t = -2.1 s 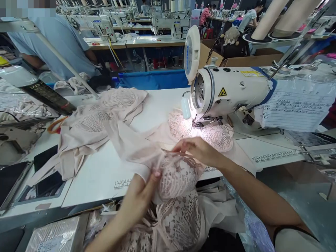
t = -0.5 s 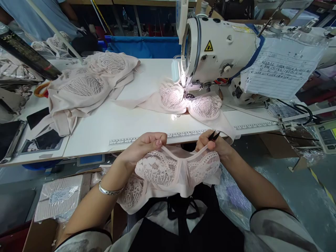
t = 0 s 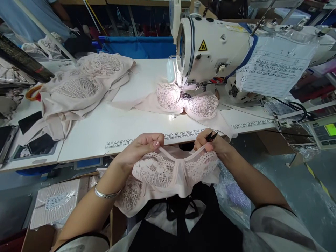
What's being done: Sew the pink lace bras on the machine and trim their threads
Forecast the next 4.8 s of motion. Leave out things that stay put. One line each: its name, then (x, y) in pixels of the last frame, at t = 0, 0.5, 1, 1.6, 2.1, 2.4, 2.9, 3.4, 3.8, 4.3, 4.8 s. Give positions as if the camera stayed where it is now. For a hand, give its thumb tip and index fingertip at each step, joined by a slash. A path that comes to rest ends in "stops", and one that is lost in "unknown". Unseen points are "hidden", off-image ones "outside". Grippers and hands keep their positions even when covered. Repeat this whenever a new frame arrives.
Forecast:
pink lace bra: (178, 172) (177, 172) (230, 179) (185, 165) (189, 164) (191, 164) (193, 162) (200, 164) (203, 162) (206, 162) (209, 163)
black thread snips: (212, 137) (203, 146) (282, 155) (203, 162) (230, 149) (232, 148) (243, 140) (229, 145) (239, 144) (240, 142) (242, 140)
left hand: (165, 142)/(151, 149) (174, 143)/(158, 149) (187, 155)/(189, 158) (191, 159)/(191, 158) (176, 152)/(177, 151) (173, 149)/(175, 148) (180, 149)/(180, 149) (208, 149)/(204, 154) (207, 147)/(203, 152) (208, 147)/(203, 153) (221, 145)/(214, 151)
right hand: (209, 151)/(210, 149) (195, 163)/(192, 156) (244, 163)/(244, 169) (194, 160)/(193, 163) (218, 154)/(219, 156) (215, 146)/(222, 148) (225, 143)/(228, 147) (210, 153)/(215, 143) (220, 147)/(223, 149) (223, 144)/(233, 146) (221, 141)/(227, 139)

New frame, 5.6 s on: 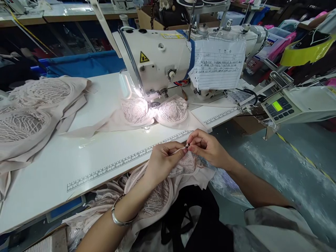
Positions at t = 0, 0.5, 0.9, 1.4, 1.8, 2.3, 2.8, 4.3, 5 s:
pink lace bra: (181, 174) (183, 174) (183, 162) (176, 162) (171, 162) (174, 162) (174, 161) (182, 172) (182, 172)
black thread snips: (190, 144) (199, 144) (238, 141) (230, 130) (214, 134) (210, 136) (217, 134) hidden hidden
left hand: (191, 149)/(191, 153) (187, 149)/(182, 150) (163, 159)/(165, 161) (161, 160)/(157, 160) (155, 155)/(150, 157) (153, 155)/(149, 155) (151, 154)/(148, 154) (193, 149)/(194, 150) (190, 148)/(191, 149)
right hand: (186, 149)/(189, 144) (184, 145)/(191, 149) (222, 137)/(220, 143) (216, 131)/(215, 135) (199, 140)/(202, 137) (198, 141)/(201, 140) (202, 140)/(205, 139) (202, 136)/(193, 147) (194, 137)/(192, 139)

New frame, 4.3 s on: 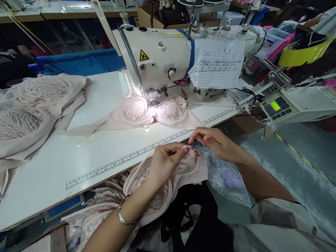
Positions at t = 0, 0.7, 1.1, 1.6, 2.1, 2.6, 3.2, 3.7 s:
pink lace bra: (181, 170) (181, 170) (181, 160) (183, 163) (177, 171) (174, 176) (177, 179) (178, 177)
black thread snips: hidden hidden (208, 141) (230, 122) (196, 160) (192, 151) (191, 151) (195, 145)
left hand: (192, 147)/(193, 149) (189, 146)/(190, 148) (181, 145)/(182, 137) (175, 157)/(175, 162) (172, 157)/(172, 153) (182, 164)/(177, 167) (184, 176)/(177, 167) (181, 175)/(183, 167)
right hand: (201, 134)/(192, 145) (193, 135)/(191, 138) (194, 148)/(203, 149) (214, 125)/(219, 123) (182, 163)/(187, 167) (179, 158)/(187, 162) (180, 159)/(187, 161) (185, 152)/(192, 157)

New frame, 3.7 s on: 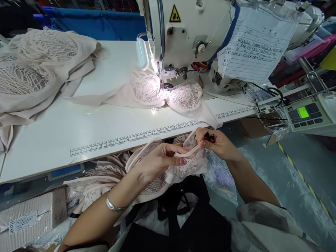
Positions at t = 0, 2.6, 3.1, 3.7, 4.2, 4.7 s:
pink lace bra: (186, 165) (146, 177) (144, 163) stops
black thread snips: (209, 137) (174, 140) (180, 89) (177, 99) (173, 99) (173, 98)
left hand: (191, 164)/(193, 157) (136, 175)/(127, 186) (159, 102)/(162, 106) (154, 98)/(162, 95) (152, 95)/(160, 95) (150, 92)/(158, 95)
right hand: (199, 142)/(203, 149) (168, 144)/(171, 146) (178, 88)/(177, 86) (182, 97)/(165, 95) (178, 96)/(163, 94) (175, 97)/(171, 98)

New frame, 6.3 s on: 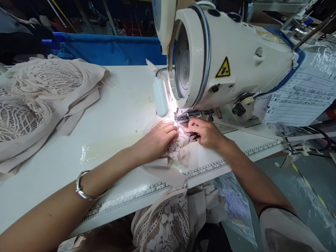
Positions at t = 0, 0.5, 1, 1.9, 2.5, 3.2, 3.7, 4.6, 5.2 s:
pink lace bra: (172, 137) (166, 134) (161, 127) (153, 122) (152, 116) (149, 108) (145, 96) stops
pink lace bra: (36, 98) (36, 98) (36, 98) (36, 98) (36, 98) (36, 98) (46, 103) (144, 164) (163, 171)
black thread snips: (194, 136) (192, 139) (192, 140) (192, 141) (195, 140) (194, 137) (202, 146) (218, 228) hidden
left hand: (176, 138)/(180, 137) (168, 132)/(172, 135) (172, 132)/(175, 134) (172, 133)/(175, 130) (173, 137)/(180, 134) (163, 125)/(174, 125) (96, 108)/(78, 93) (65, 128)/(60, 104) (147, 196)/(133, 194)
right hand: (195, 131)/(185, 134) (190, 130)/(178, 132) (188, 130)/(179, 133) (188, 130)/(180, 135) (188, 131)/(188, 139) (195, 129)/(186, 135) (205, 139)/(193, 144) (184, 241)/outside (172, 174)/(172, 173)

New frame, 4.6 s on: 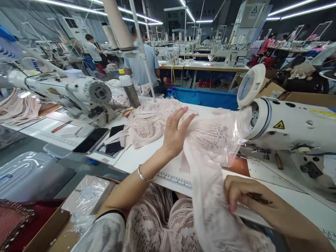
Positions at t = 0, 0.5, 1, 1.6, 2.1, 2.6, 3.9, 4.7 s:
pink lace bra: (205, 161) (204, 183) (205, 179) (216, 176) (218, 179) (240, 179) (222, 167) (222, 167)
black thread snips: (259, 199) hidden hidden (221, 176) (229, 189) hidden (229, 163) (229, 163)
left hand: (188, 127)/(191, 118) (191, 190)/(185, 181) (211, 165)/(199, 173) (225, 187)/(221, 195) (191, 142)/(186, 130) (232, 189)/(239, 174) (229, 170)/(230, 161) (229, 169)/(229, 156)
right hand: (236, 192)/(235, 215) (219, 181)/(215, 186) unknown

